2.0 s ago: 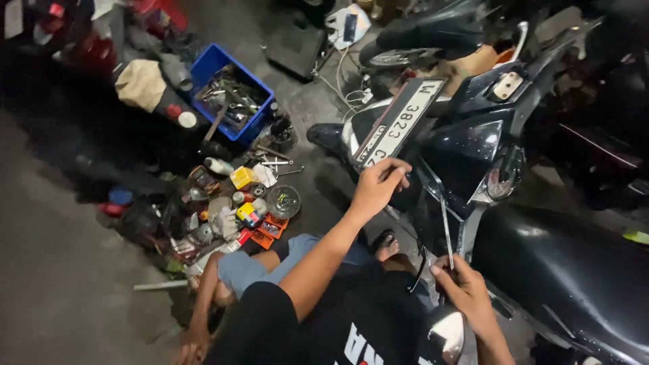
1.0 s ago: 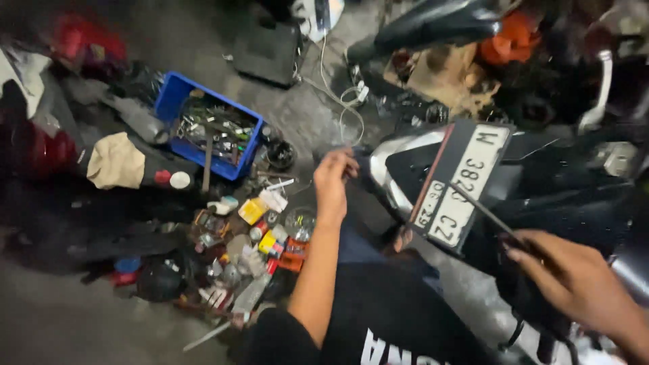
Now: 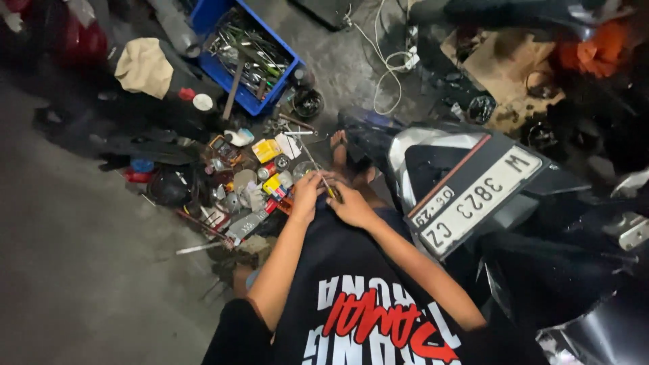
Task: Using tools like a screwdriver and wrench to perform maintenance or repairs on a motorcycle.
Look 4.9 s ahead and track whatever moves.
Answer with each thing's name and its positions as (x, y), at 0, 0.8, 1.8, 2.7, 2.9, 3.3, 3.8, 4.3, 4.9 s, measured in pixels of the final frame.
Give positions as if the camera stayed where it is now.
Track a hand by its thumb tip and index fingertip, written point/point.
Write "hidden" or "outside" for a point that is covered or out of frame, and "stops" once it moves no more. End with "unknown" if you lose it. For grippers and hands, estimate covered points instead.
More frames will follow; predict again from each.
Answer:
yellow-handled screwdriver: (321, 176) (294, 202) (290, 141) (284, 139) (285, 142) (285, 142) hidden hidden hidden
bunch of steel wrenches: (298, 133) (298, 133) (298, 133) (302, 137) (305, 137) (309, 144) (312, 144) (314, 154) (310, 145)
left hand: (320, 172)/(327, 173) (287, 177)/(290, 176) (292, 142)/(293, 142) (291, 136)/(291, 132) (299, 131)/(292, 127) (294, 131)/(291, 130) (292, 134)/(289, 130) (296, 157)/(298, 155) (324, 157)/(320, 156)
right hand: (325, 199)/(327, 185) (311, 191)/(321, 182) (308, 131)/(310, 131) (325, 138)/(321, 135) (328, 146)/(326, 142) (328, 151)/(328, 148) (324, 148)/(326, 146) (321, 162)/(323, 167) (306, 175)/(313, 176)

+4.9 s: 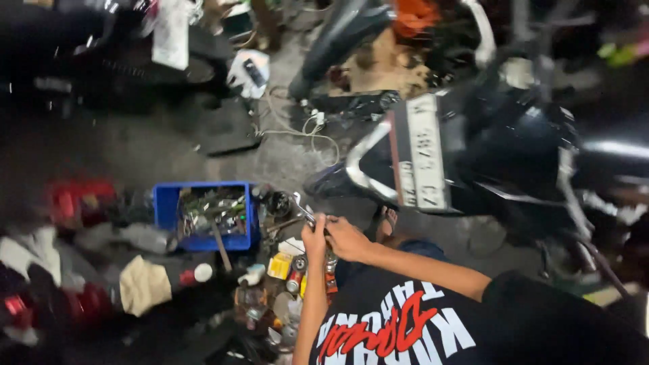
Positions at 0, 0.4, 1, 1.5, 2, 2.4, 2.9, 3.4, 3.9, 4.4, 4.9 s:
yellow-handled screwdriver: hidden (378, 190) (584, 198) outside outside outside outside hidden hidden hidden hidden
bunch of steel wrenches: (308, 216) (369, 175) (593, 150) outside outside outside outside outside outside outside outside
left hand: (325, 214)/(323, 217) (346, 159)/(354, 171) (616, 160)/(590, 160) outside outside outside outside outside outside outside outside
right hand: (323, 236)/(328, 232) (431, 213)/(438, 192) outside outside outside outside outside outside outside outside outside

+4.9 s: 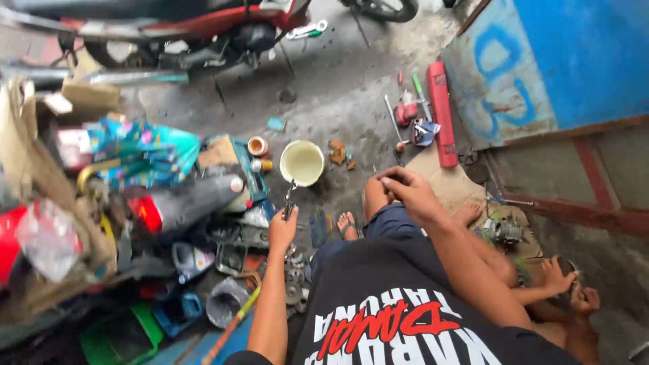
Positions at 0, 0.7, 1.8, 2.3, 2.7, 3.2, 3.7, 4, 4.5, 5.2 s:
bunch of steel wrenches: (289, 206) outside outside outside outside outside outside outside outside outside
left hand: (295, 208)/(293, 212) outside outside outside outside outside outside outside outside outside
right hand: (384, 182)/(378, 177) outside outside outside outside outside outside outside outside outside

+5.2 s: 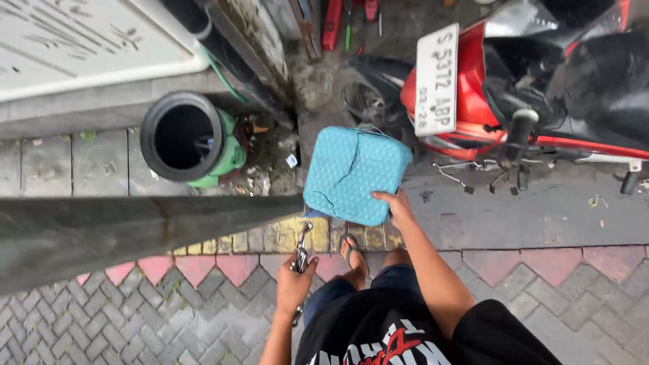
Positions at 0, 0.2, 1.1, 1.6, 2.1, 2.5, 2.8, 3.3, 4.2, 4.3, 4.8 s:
bunch of steel wrenches: (301, 262) (281, 210) outside outside outside outside outside outside outside outside outside
light blue plastic stool: (355, 175) (326, 127) outside outside outside outside outside (480, 4) (464, 7) stops
left hand: (316, 261)/(306, 271) (299, 204)/(289, 218) outside outside outside outside outside outside outside outside outside
right hand: (372, 196)/(383, 185) (346, 146)/(351, 137) outside outside outside outside outside outside/(486, 9) outside/(519, 8) outside/(516, 8) (487, 21)/(489, 27)

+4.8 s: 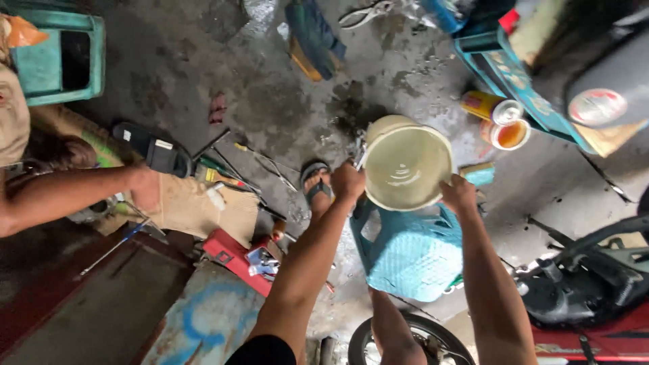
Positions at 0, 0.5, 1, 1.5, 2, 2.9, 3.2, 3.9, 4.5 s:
bunch of steel wrenches: (357, 160) (314, 143) (205, 107) (197, 152) (410, 236) (448, 228) (437, 224) (501, 236) (501, 274)
light blue plastic stool: (411, 248) (411, 248) (411, 248) (411, 248) (411, 248) (416, 244) (404, 239) (429, 255) (424, 285)
white plastic bucket: (406, 165) (364, 133) (266, 93) stops
left hand: (363, 165)/(359, 167) (319, 148)/(319, 150) (221, 116)/(219, 119) (213, 149)/(206, 152) (415, 248)/(403, 238) (438, 239)/(434, 233) (431, 231)/(430, 224) (497, 243)/(487, 235) (495, 283)/(491, 273)
right hand: (441, 182)/(447, 182) (412, 147)/(417, 147) (321, 113)/(326, 108) (348, 157)/(353, 152) (446, 300)/(452, 299) (407, 284)/(405, 282) (396, 279)/(397, 280) (416, 282)/(426, 283) (424, 275)/(419, 272)

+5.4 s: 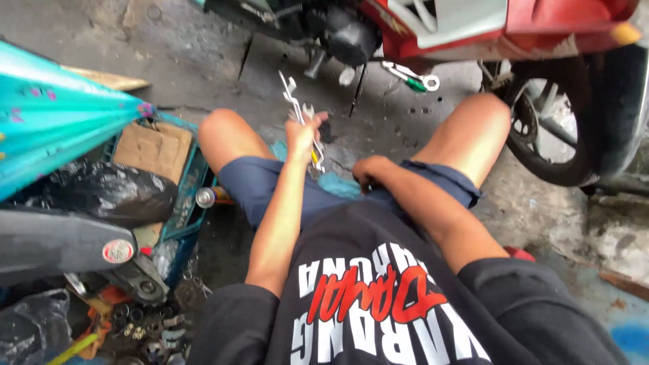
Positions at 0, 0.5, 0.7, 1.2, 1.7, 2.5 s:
yellow-handled screwdriver: (312, 152) (306, 159) (320, 164) (308, 173) (308, 185) (339, 211)
bunch of steel wrenches: (302, 120) (292, 125) (307, 132) (291, 142) (287, 162) (319, 186)
light blue plastic stool: (335, 185) (361, 204) (361, 204) (356, 188) (332, 179) (377, 214)
left hand: (320, 121)/(312, 125) (315, 117)/(299, 124) (327, 115)/(307, 121) (308, 123)/(288, 133) (295, 131)/(283, 111) (335, 151)/(335, 140)
right hand: (364, 197)/(364, 186) (374, 129)/(372, 132) (397, 106)/(388, 111) (370, 177)/(372, 171) (344, 209)/(324, 208) (384, 97)/(383, 93)

